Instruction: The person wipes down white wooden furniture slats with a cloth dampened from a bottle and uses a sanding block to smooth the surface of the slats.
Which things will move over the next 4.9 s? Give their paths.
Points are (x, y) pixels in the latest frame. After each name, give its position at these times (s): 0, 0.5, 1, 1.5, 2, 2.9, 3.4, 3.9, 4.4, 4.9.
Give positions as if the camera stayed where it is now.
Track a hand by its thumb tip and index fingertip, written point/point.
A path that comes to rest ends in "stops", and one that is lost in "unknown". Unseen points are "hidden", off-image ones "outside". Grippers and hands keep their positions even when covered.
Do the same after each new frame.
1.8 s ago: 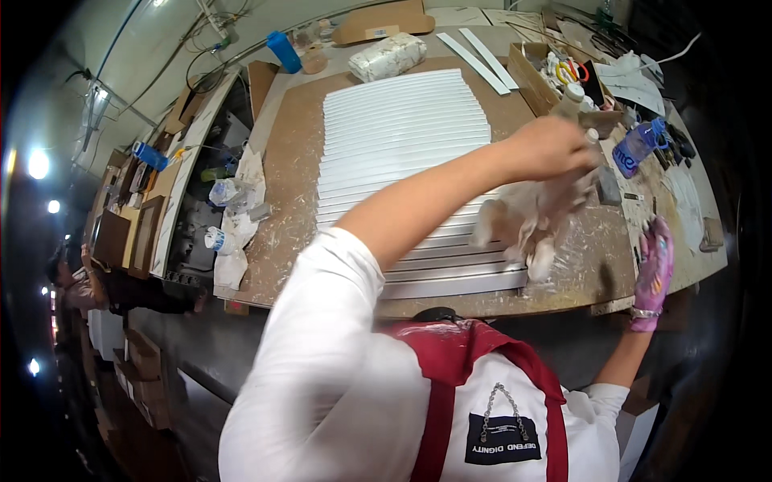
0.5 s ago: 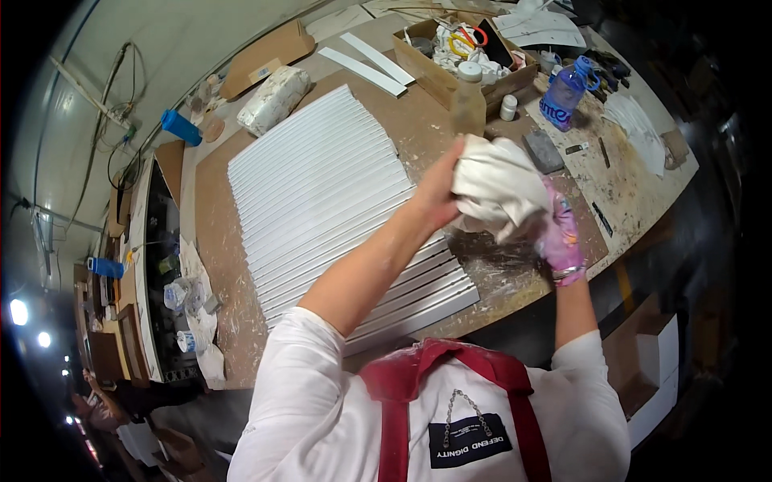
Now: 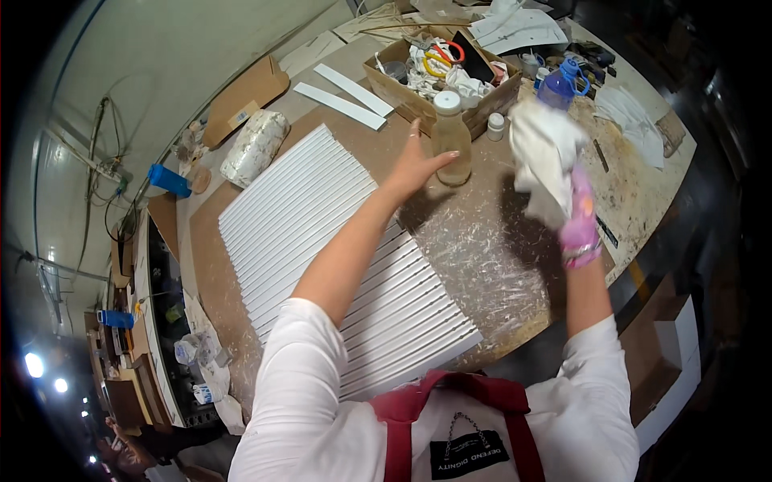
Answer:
off-white cloth rag: (545, 157) (460, 108) (541, 228) (510, 250) (501, 260) (536, 200) (535, 246) (550, 270) (545, 264) (318, 375)
clear bottle with white cap: (451, 142) (476, 176) (497, 207) (429, 207) (439, 227) (475, 144) (433, 151) (465, 134) (463, 158) (463, 158)
left hand: (453, 155)/(416, 123) (482, 171)/(465, 141) (462, 203)/(493, 179) (416, 197)/(451, 173) (413, 215)/(451, 195) (471, 172)/(456, 132) (450, 165)/(422, 136) (480, 155)/(448, 122) (461, 190)/(426, 145) (341, 409)/(313, 374)
right hand: (574, 164)/(549, 150) (470, 134)/(472, 94) (566, 230)/(549, 211) (533, 243)/(508, 231) (520, 252)/(507, 234) (554, 214)/(556, 193) (562, 248)/(545, 235) (575, 271)/(557, 255) (571, 262)/(553, 248) (352, 380)/(331, 362)

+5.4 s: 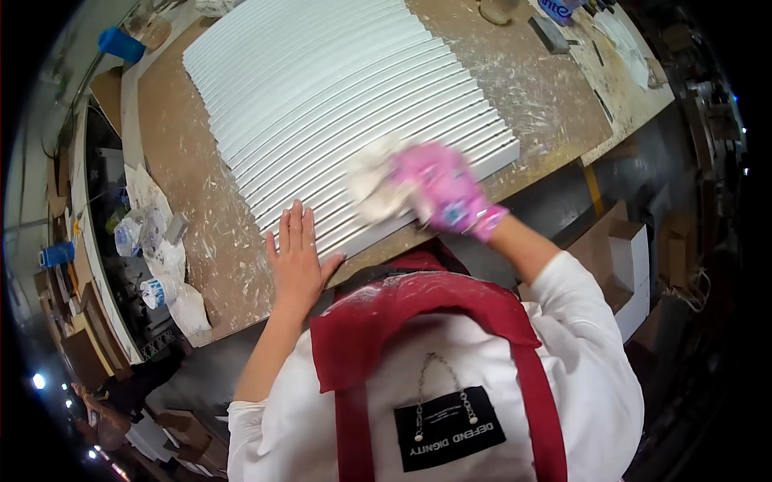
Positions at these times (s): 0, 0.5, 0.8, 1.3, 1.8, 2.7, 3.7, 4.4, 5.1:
off-white cloth rag: (378, 181) (429, 177) (530, 83) (310, 228) (323, 163) (310, 119) (401, 0) (264, 70) outside
left hand: (341, 258)/(305, 212) (332, 255)/(306, 207) (325, 261)/(272, 224) (335, 261)/(297, 238) (330, 262)/(274, 240) (264, 155)/(239, 127) (252, 107)/(231, 82) (181, 128)/(203, 112) (246, 68)/(230, 56)
right hand: (425, 169)/(414, 157) (454, 185)/(447, 163) (536, 131)/(529, 105) (374, 242)/(334, 242) (372, 167)/(357, 159) (362, 123)/(346, 110) (387, 35)/(389, 22) (259, 107)/(248, 95) outside

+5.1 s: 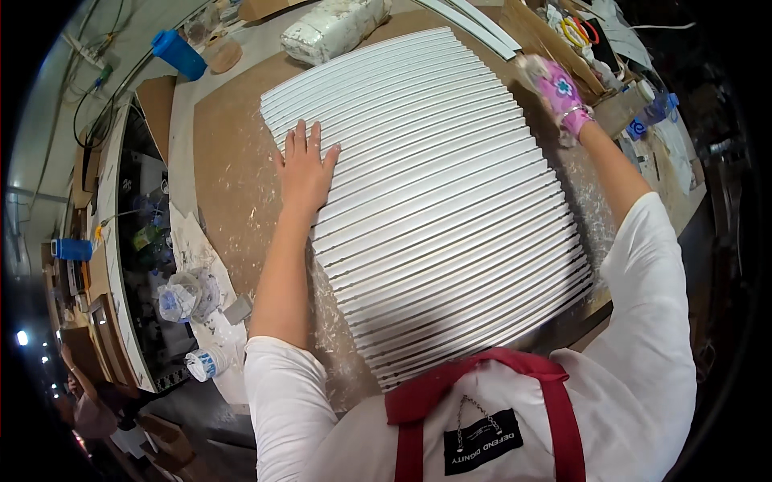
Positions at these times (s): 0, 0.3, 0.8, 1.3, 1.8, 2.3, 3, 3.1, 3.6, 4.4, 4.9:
off-white cloth rag: (531, 75) (347, 134) (455, 52) (490, 47) (412, 35) (363, 78) (271, 107) (270, 74) (238, 105) (388, 148) (325, 145)
left hand: (336, 148)/(315, 125) (288, 140)/(281, 127) (302, 112)/(286, 95) (304, 116)/(294, 99) (298, 121)/(288, 103) (336, 58)/(349, 52) (287, 108)/(278, 106) (277, 82)/(274, 88) (252, 110)/(253, 118) (381, 179)/(387, 144) (297, 171)/(311, 154)
right hand: (513, 75)/(517, 71) (309, 185)/(304, 169) (447, 62)/(444, 60) (465, 41)/(463, 42) (418, 45)/(412, 45) (406, 54)/(389, 47) (454, 109)/(448, 82) (454, 108)/(449, 82) (448, 108)/(443, 83) (457, 106)/(452, 82) (414, 129)/(402, 103)

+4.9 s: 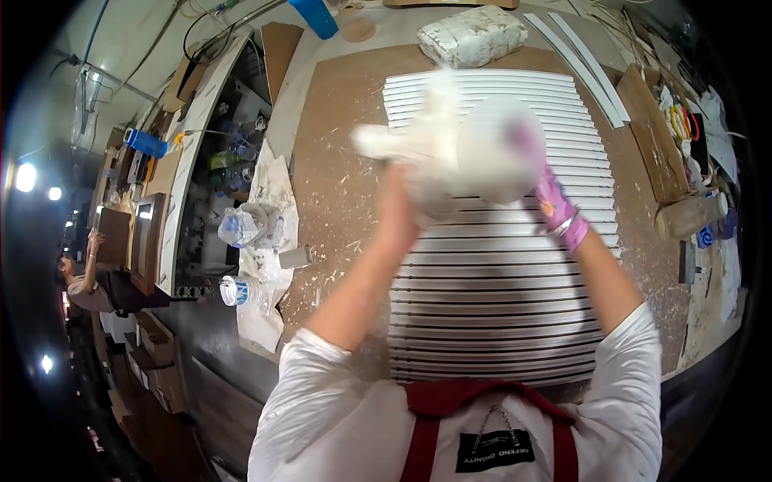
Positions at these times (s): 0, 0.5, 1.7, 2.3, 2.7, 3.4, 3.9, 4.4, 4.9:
off-white cloth rag: (437, 145) (546, 109) (476, 124) (471, 114) (379, 117) (650, 270) stops
left hand: (411, 158)/(426, 148) (422, 135)/(405, 118) (429, 113)/(429, 110) (447, 108)/(448, 93) (356, 129)/(353, 112) (413, 379)/(429, 343) (419, 374)/(430, 340) (419, 375)/(419, 354) (219, 280)/(220, 274)
right hand: (523, 164)/(520, 137) (542, 118)/(542, 100) (517, 117)/(517, 91) (510, 117)/(517, 91) (501, 116)/(504, 89) (602, 335)/(628, 304) (549, 365)/(564, 337) (511, 344)/(499, 331) (315, 272)/(301, 248)

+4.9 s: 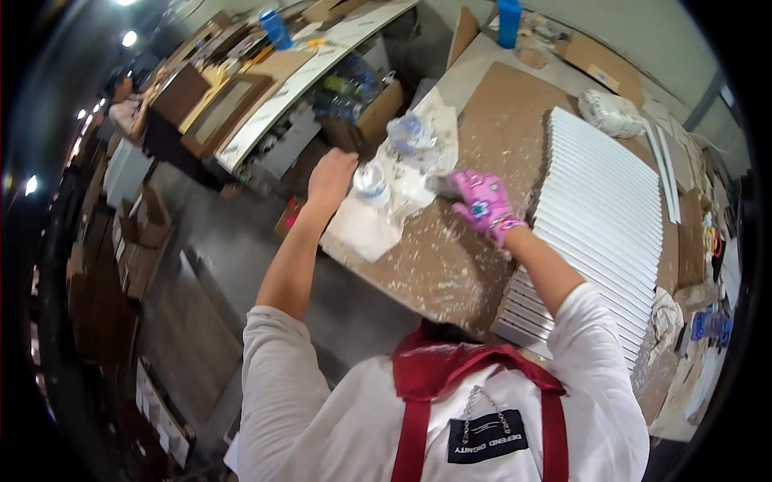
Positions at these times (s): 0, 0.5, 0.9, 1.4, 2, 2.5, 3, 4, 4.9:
gray sanding block: (443, 187) (444, 186) (421, 199) (387, 186) (391, 189) (400, 187) (408, 177) (395, 179) (396, 181)
thin metal putty blade: hidden hidden (371, 168) (352, 166) (362, 175) (349, 176) (366, 192) (359, 174) (375, 195)
left hand: (358, 164)/(359, 159) (371, 174)/(368, 171) (365, 167)/(361, 168) (329, 170)/(330, 172) (351, 186)/(350, 187) (338, 183)/(335, 189) (359, 204)/(360, 203) (341, 182)/(341, 183) (359, 208)/(358, 211)
right hand: (461, 205)/(462, 180) (454, 199)/(458, 182) (433, 200)/(425, 201) (401, 181)/(390, 189) (410, 184)/(396, 195) (417, 184)/(404, 193) (422, 170)/(406, 179) (410, 176)/(400, 185) (411, 183)/(402, 184)

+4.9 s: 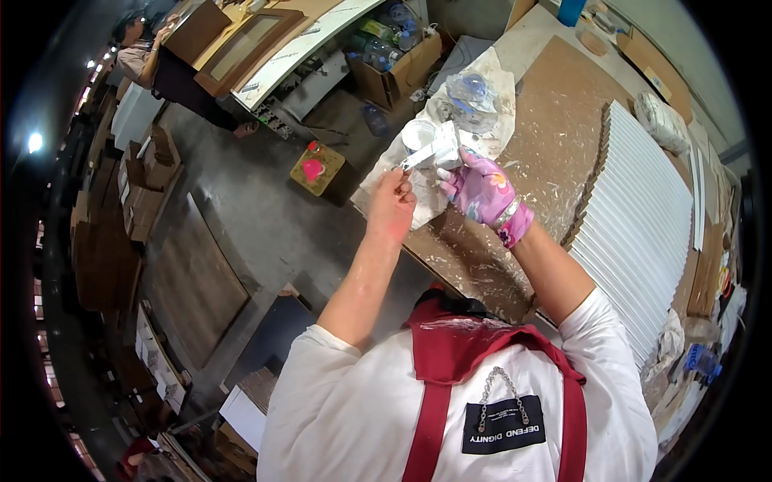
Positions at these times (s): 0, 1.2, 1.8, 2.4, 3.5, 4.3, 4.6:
gray sanding block: (446, 145) (438, 151) (451, 113) (437, 112) (439, 106) (445, 123) (413, 112)
thin metal putty blade: (419, 157) (413, 159) (405, 139) (405, 129) (408, 137) (408, 130) (408, 117)
left hand: (398, 169)/(396, 172) (405, 173)/(404, 180) (394, 147)/(389, 152) (398, 131)/(390, 133) (401, 141)/(395, 142) (400, 125)/(394, 127) (405, 127)/(399, 126)
right hand: (465, 150)/(452, 150) (455, 146)/(453, 154) (448, 127)/(449, 119) (437, 124)/(440, 117) (448, 106)/(441, 102) (458, 124)/(448, 121) (424, 119)/(424, 96)

